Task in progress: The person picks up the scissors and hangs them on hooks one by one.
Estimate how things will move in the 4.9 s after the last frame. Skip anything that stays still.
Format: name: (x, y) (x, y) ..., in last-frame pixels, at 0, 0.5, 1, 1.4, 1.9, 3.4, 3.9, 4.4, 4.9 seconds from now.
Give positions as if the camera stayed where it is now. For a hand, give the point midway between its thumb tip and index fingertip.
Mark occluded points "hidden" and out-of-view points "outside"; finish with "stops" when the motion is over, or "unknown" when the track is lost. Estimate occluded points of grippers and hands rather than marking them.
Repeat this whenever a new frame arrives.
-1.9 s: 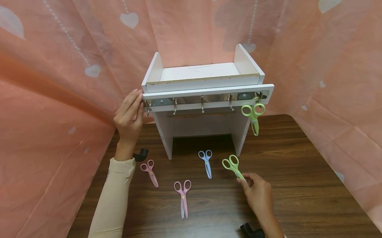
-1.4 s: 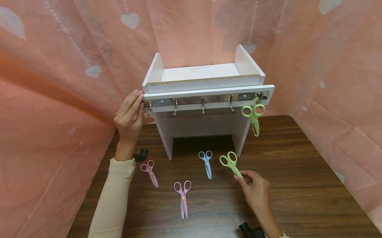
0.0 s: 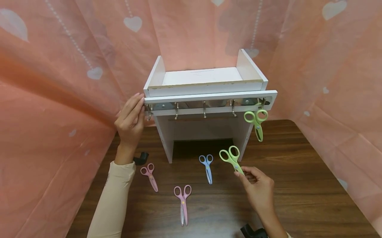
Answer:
light green scissors: (232, 160) (234, 157) (235, 155) (237, 151) (238, 148) (235, 136) (235, 131) (235, 128) (233, 128)
right hand: (241, 171) (243, 168) (244, 166) (246, 162) (246, 159) (245, 146) (245, 142) (244, 139) (242, 138)

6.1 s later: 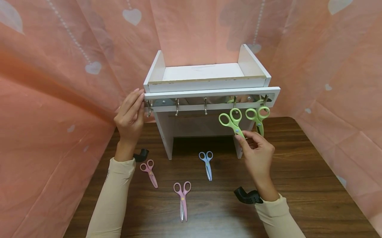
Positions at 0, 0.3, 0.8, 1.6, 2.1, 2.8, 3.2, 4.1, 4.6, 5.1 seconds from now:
right hand: (243, 134) (242, 134) (242, 134) (243, 136) (243, 139) (243, 140) (242, 141) (239, 146) (234, 150) (231, 153)

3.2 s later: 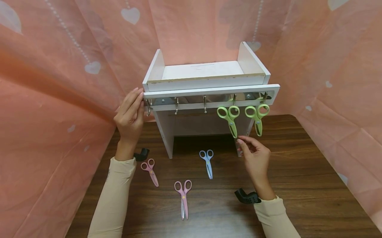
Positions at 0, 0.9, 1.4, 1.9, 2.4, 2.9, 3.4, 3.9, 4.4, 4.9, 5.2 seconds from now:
right hand: (242, 139) (239, 144) (234, 148) (231, 151) (229, 155) (223, 160) (220, 163) (218, 165) (216, 167) stops

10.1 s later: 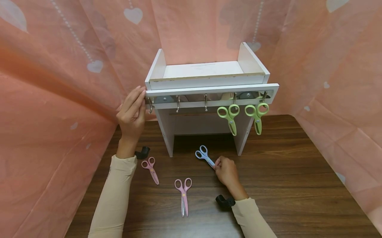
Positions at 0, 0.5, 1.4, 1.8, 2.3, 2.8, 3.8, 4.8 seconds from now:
light blue scissors: (205, 157) (205, 155) (205, 152) (205, 151) (205, 149) (205, 147) (206, 145) (206, 141)
right hand: (218, 166) (218, 164) (219, 162) (219, 161) (220, 160) (220, 159) (220, 156) (222, 154)

